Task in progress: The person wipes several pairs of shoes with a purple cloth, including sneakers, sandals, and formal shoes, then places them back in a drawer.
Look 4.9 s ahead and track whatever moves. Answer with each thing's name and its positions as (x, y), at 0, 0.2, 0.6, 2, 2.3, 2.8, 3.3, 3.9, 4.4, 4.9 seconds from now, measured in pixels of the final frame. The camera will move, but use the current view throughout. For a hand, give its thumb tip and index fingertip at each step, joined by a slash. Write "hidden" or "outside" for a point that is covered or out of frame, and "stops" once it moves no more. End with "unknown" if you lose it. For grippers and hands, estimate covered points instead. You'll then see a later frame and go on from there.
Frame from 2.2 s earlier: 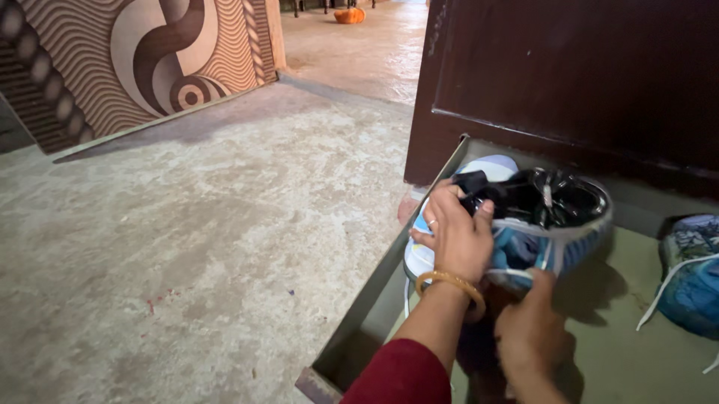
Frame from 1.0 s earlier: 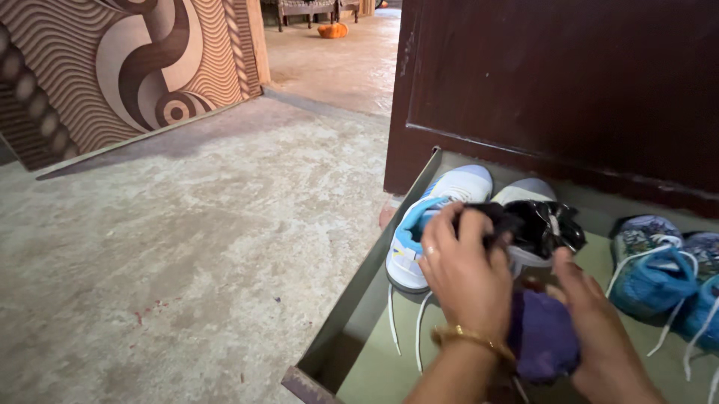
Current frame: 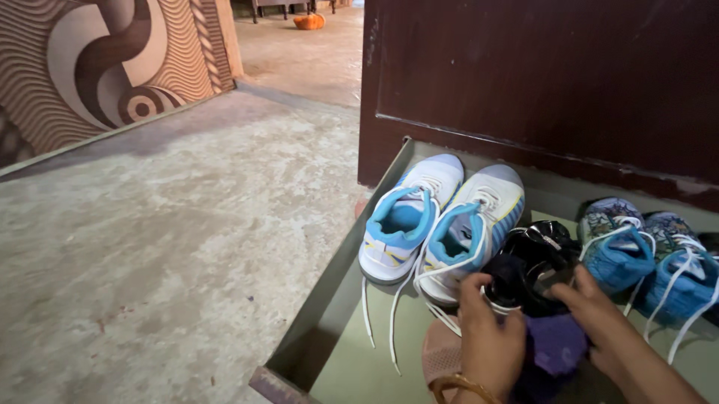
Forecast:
black sandal with bow: (530, 269) (540, 289) (571, 311) (624, 331) (626, 371) (639, 384) (627, 323) (629, 296) (667, 288) (690, 257)
purple cloth: (553, 350) (568, 380) outside outside (617, 241) (704, 296) outside (644, 314) (672, 344) (678, 297)
left hand: (516, 313)/(487, 283) (494, 286)/(493, 292) (523, 289)/(536, 278) (556, 301)/(593, 305) (569, 308)/(602, 310) (589, 318)/(620, 320) (556, 298)/(605, 311) (563, 308)/(597, 309) (591, 304)/(632, 312) (607, 283)/(642, 292)
right hand: (548, 289)/(549, 268) (578, 312)/(584, 287) (622, 325)/(621, 311) (665, 299)/(641, 251) (688, 277)/(664, 237) (669, 294)/(683, 270) outside (610, 371)/(561, 302) (613, 377)/(621, 291) (635, 313)/(681, 283)

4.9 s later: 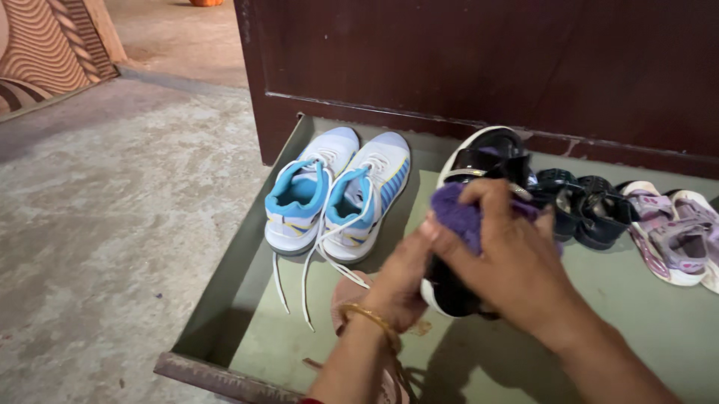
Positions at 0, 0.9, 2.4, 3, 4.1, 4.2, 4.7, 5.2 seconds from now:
black sandal with bow: (481, 185) (449, 169) (360, 197) (379, 195) (406, 202) (414, 204) (390, 222) (436, 269)
purple cloth: (466, 215) (436, 235) (443, 275) (454, 260) (450, 279) (443, 271) (436, 331) (512, 179)
left hand: (429, 215)/(459, 218) (407, 210)/(433, 208) (332, 207)/(383, 200) (345, 205)/(399, 190) (360, 216)/(429, 221) (368, 224)/(428, 224) (356, 225)/(411, 239) (397, 230)/(440, 244)
right hand: (436, 232)/(472, 205) (406, 274)/(426, 239) (410, 287)/(434, 231) (408, 311)/(422, 257) (396, 302)/(418, 242) (396, 285)/(420, 289) (408, 364)/(410, 313) (480, 206)/(477, 154)

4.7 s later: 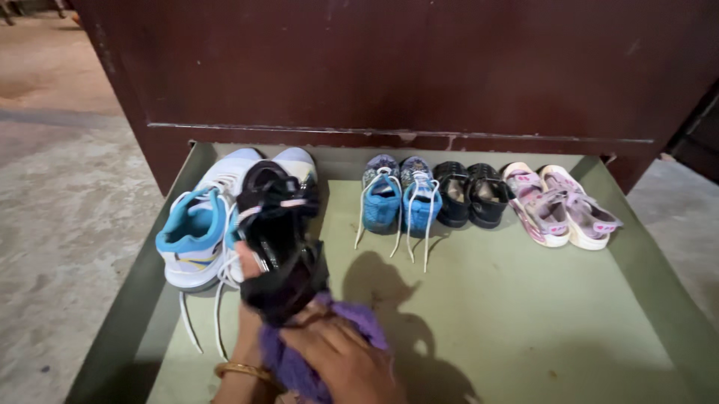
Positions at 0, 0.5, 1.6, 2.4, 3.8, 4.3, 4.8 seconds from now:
black sandal with bow: (279, 241) (321, 280) (318, 330) (314, 308) (269, 241) (277, 213) (308, 204)
purple cloth: (320, 342) (338, 190) (332, 217) (327, 225) (350, 260) (361, 244) (348, 233)
left hand: (243, 250)/(303, 254) (273, 250)/(326, 254) (284, 267)/(311, 258) (253, 258)/(298, 252) (239, 235)/(272, 216) (241, 232)/(307, 230) (261, 239)/(313, 233)
right hand: (294, 381)/(291, 330) (310, 220)/(303, 171) (309, 266)/(297, 224) (278, 273)/(269, 241) (340, 312)/(321, 266) (323, 306)/(318, 242) (270, 277)/(301, 238)

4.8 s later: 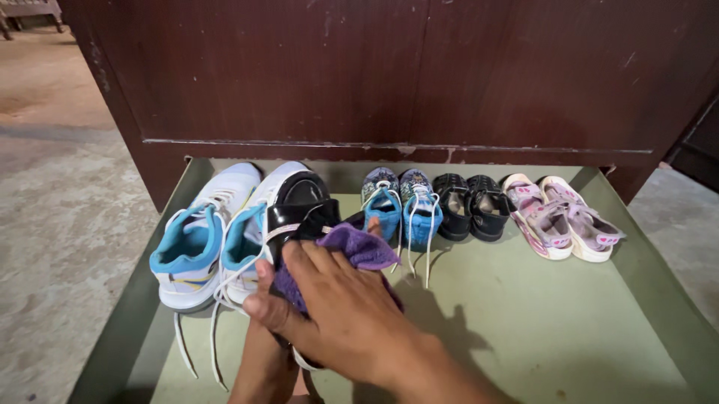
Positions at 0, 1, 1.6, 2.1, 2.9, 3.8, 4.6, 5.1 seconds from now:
black sandal with bow: (301, 224) (315, 265) (289, 248) (283, 273) (321, 252) (329, 254) (336, 212) (328, 208)
purple cloth: (343, 258) (384, 303) (340, 311) (341, 339) (357, 301) (352, 300) (360, 297) (354, 293)
white and blue sneaker: (254, 233) (254, 233) (254, 233) (254, 233) (254, 233) (249, 222) (249, 225) (260, 218)
left hand: (252, 263)/(307, 255) (270, 261)/(300, 252) (239, 256)/(283, 237) (236, 268)/(284, 262) (281, 261)/(267, 241) (245, 270)/(234, 244) (235, 269)/(234, 239) (241, 266)/(238, 237)
right hand: (259, 310)/(294, 262) (383, 240)/(377, 256) (307, 359)/(293, 325) (311, 364)/(321, 274) (306, 321)/(311, 255) (305, 316)/(318, 258) (315, 260)/(330, 203) (300, 260)/(338, 192)

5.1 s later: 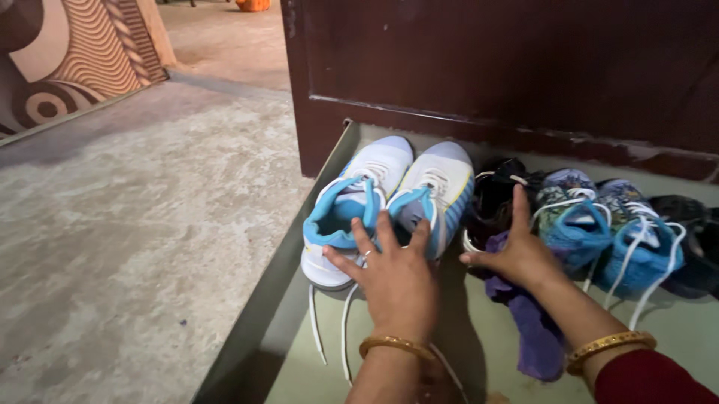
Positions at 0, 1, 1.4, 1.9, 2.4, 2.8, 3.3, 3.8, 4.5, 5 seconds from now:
black sandal with bow: (497, 204) (497, 207) (493, 210) (490, 206) (513, 198) stops
purple cloth: (530, 320) (517, 280) (524, 292) (509, 293) (537, 327) (550, 319) (535, 305) (592, 334) outside outside
white and blue sneaker: (433, 202) (432, 200) (429, 206) (426, 205) (423, 215) stops
small blue patterned sneaker: (573, 219) (587, 207) (586, 221) (581, 222) (576, 221) (587, 217) (596, 221) (610, 216) (598, 215) (604, 212)
small black formal shoe: (679, 241) (679, 241) (679, 241) (679, 241) (679, 241) (679, 241) (679, 241) (679, 241) (679, 241) (713, 234)
left hand: (422, 257)/(421, 222) (435, 262)/(419, 220) (425, 263)/(399, 203) (430, 270)/(404, 214) (471, 273)/(484, 234) (484, 273)/(496, 236) (520, 240)/(530, 212) (528, 253)/(535, 210) (618, 273)/(600, 222) (620, 268)/(639, 219)
right hand: (465, 260)/(525, 188) (531, 217)/(560, 187) (511, 210)/(533, 192) (502, 209)/(524, 196) (527, 249)/(548, 223) (533, 241)/(569, 206) (539, 223)/(558, 194) (549, 242)/(557, 201) (699, 294)/outside (691, 283)/(713, 243)

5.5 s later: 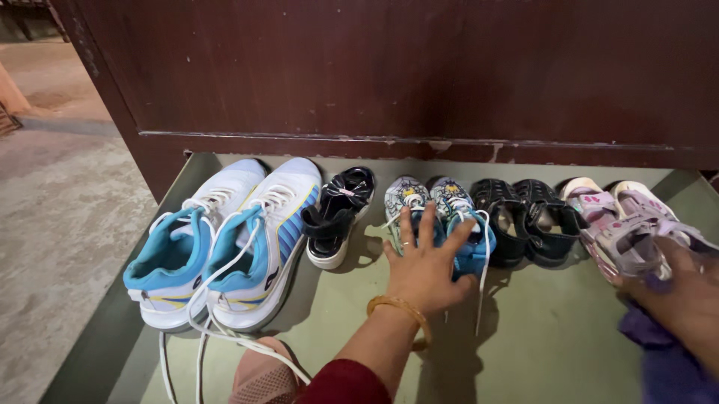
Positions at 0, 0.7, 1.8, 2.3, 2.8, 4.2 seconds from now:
purple cloth: (668, 359) (626, 305) (560, 346) (538, 335) (537, 330) (540, 330)
small blue patterned sneaker: (411, 211) (403, 215) (403, 214) (404, 205) (402, 202) (394, 220)
small blue patterned sneaker: (462, 224) (461, 224) (457, 224) (456, 215) (455, 214) (439, 225)
small black formal shoe: (500, 221) (500, 221) (491, 223) (496, 209) (492, 210) (480, 222)
pink and white sandal: (609, 230) (593, 220) (593, 234) stops
left hand: (469, 285)/(470, 223) (468, 276)/(463, 245) (473, 278)/(457, 237) (467, 264)/(457, 225) (466, 264)/(454, 219) (375, 254)/(391, 204)
right hand: (616, 283)/(656, 239) (566, 260)/(585, 233) (500, 268)/(520, 242) (494, 243)/(511, 236) (493, 249)/(506, 215) (526, 316)/(523, 286)

